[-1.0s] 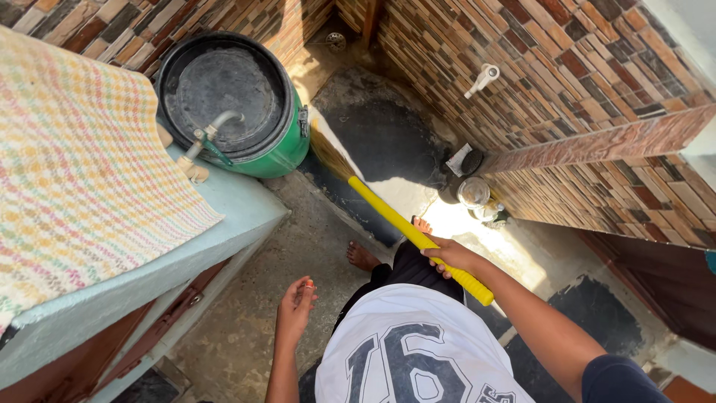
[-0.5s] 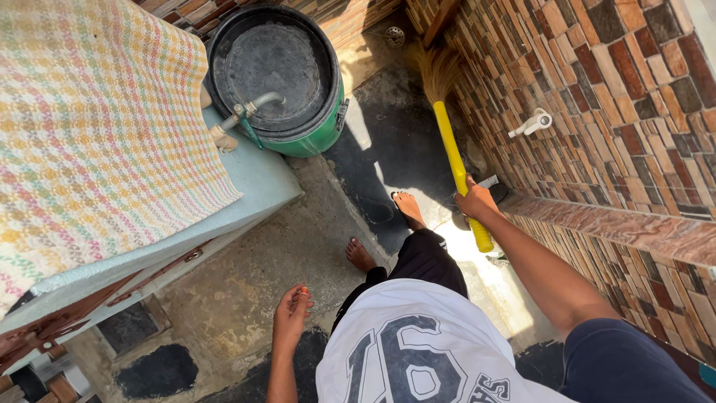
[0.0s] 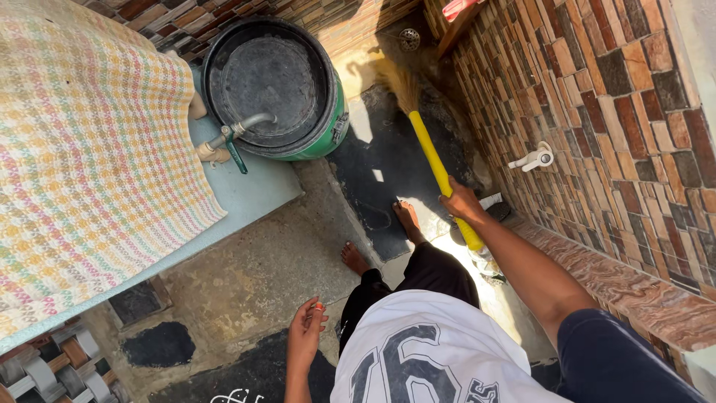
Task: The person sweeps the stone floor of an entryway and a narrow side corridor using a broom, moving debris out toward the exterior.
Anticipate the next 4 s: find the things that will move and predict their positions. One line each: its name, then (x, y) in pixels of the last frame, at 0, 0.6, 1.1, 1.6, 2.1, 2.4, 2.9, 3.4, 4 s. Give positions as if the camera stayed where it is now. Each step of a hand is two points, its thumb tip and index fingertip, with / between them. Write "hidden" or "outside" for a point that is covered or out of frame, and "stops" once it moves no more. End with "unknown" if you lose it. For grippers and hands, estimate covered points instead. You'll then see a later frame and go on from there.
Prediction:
grass broom with yellow handle: (428, 148) (425, 135) (380, 244) outside outside outside outside outside outside
left hand: (319, 307)/(316, 299) (348, 320)/(344, 312) (414, 334)/(374, 313) outside outside outside outside outside outside
right hand: (439, 202)/(449, 178) (432, 187)/(442, 167) (385, 271)/(385, 268) (336, 400)/(319, 383) outside outside outside outside outside

